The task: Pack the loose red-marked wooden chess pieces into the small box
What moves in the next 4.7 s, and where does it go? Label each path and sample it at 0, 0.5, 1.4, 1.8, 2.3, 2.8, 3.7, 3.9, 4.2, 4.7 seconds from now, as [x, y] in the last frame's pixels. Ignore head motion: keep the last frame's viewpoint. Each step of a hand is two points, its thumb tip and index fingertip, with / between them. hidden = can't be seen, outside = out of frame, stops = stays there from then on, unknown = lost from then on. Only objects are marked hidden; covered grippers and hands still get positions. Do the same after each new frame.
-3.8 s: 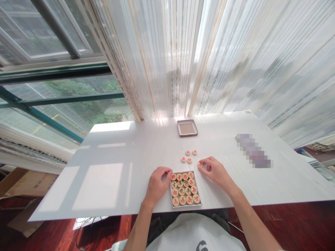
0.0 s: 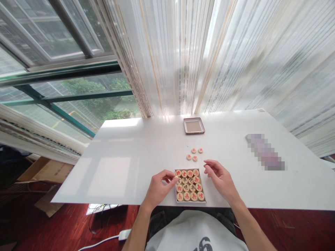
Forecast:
round wooden chess piece with red character: [189, 157] [189, 157] [189, 157] [189, 157] [187, 154] [192, 165] [201, 169] [206, 167] [208, 166] [204, 166]
left hand: [177, 179]/[175, 178] [181, 180]/[181, 181] [178, 163]/[179, 164] [188, 160]/[190, 154] [189, 157]/[190, 153] [194, 169]/[194, 162] [188, 171]/[188, 170] [176, 166]/[178, 165] [174, 167]/[176, 166] [175, 167]/[176, 167]

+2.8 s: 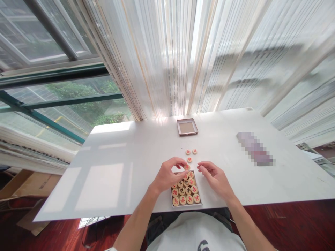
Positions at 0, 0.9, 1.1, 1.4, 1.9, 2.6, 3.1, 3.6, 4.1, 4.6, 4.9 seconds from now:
round wooden chess piece with red character: [186, 167] [195, 171] [201, 168] [202, 166] [199, 167] [196, 172] [193, 173] [184, 176] [181, 183] stops
left hand: [188, 171]/[187, 164] [182, 175]/[182, 173] [170, 169]/[172, 168] [168, 170]/[170, 169] [169, 171]/[170, 170] [169, 170]/[170, 170] [166, 173]/[168, 173] [181, 182]/[183, 178] [183, 188]/[187, 183] [183, 187]/[184, 186] [181, 185]/[183, 185]
right hand: [201, 167]/[198, 165] [199, 173]/[195, 167] [204, 169]/[201, 164] [203, 171]/[203, 164] [200, 170]/[199, 164] [196, 175]/[196, 171] [194, 174]/[194, 172] [187, 181]/[186, 177] [184, 182]/[182, 182] [202, 173]/[201, 172] [203, 172]/[201, 172]

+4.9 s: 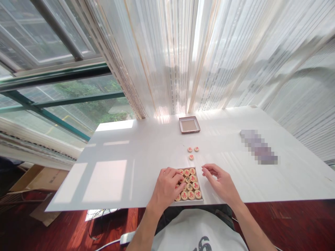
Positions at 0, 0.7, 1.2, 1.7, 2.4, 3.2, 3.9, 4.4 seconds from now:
round wooden chess piece with red character: [190, 149] [190, 149] [190, 149] [189, 149] [198, 170] [195, 178] [201, 180] [199, 178]
left hand: [183, 181]/[184, 181] [178, 170]/[181, 166] [189, 151]/[191, 147] [191, 150]/[192, 147] [199, 176]/[202, 168] [195, 185]/[197, 175] [180, 176]/[181, 170] [178, 174]/[180, 172]
right hand: [204, 169]/[203, 169] [205, 167]/[203, 167] [206, 168]/[204, 168] [206, 167]/[204, 167] [202, 171]/[200, 169] [198, 181]/[196, 178] [202, 181]/[202, 179] [198, 178]/[201, 179]

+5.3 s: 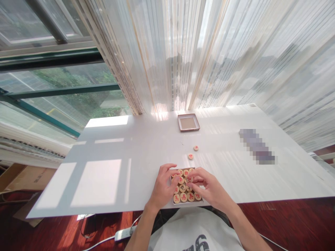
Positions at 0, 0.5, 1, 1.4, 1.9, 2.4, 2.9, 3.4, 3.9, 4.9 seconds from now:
round wooden chess piece with red character: [196, 148] [196, 148] [196, 148] [196, 148] [196, 148] [196, 147] [199, 153] [195, 162] [192, 163] [192, 173]
right hand: [191, 183]/[188, 179] [189, 184]/[186, 185] [188, 181]/[185, 183] [190, 177]/[186, 177] [204, 160]/[201, 159] [210, 162]/[207, 161] [210, 161]/[208, 161] [210, 162]/[208, 161] [201, 171]/[200, 164] [194, 179]/[191, 171]

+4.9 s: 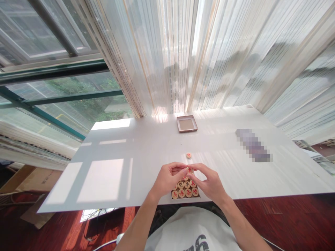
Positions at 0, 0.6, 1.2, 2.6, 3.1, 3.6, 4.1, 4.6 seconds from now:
round wooden chess piece with red character: [188, 169] [193, 169] [201, 168] [187, 175] [185, 183] stops
left hand: [188, 170]/[189, 168] [175, 165]/[176, 164] [167, 164]/[169, 164] [166, 166]/[168, 165] [166, 165]/[168, 165] [166, 165]/[168, 165] [169, 166]/[172, 163] [186, 183]/[187, 165]
right hand: [190, 174]/[188, 167] [194, 172]/[191, 166] [203, 169]/[198, 165] [191, 178]/[182, 174] [187, 185]/[184, 187] [190, 183]/[185, 185] [211, 169]/[207, 167] [213, 167]/[209, 167]

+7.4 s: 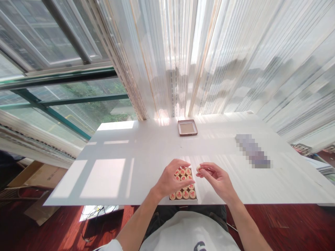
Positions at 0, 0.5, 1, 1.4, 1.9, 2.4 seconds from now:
round wooden chess piece with red character: [198, 169] [202, 167] [205, 163] [203, 165] [194, 166] [184, 167]
small square box of chess pieces: [182, 185] [182, 183] [188, 168] stops
left hand: [194, 182]/[190, 165] [177, 201]/[174, 168] [184, 183]/[182, 157] [185, 182]/[182, 157] [184, 174]/[182, 156] [181, 173]/[185, 163]
right hand: [202, 171]/[200, 166] [203, 169]/[202, 164] [206, 166]/[205, 160] [204, 166]/[203, 160] [195, 166]/[196, 164] [188, 164]/[187, 165]

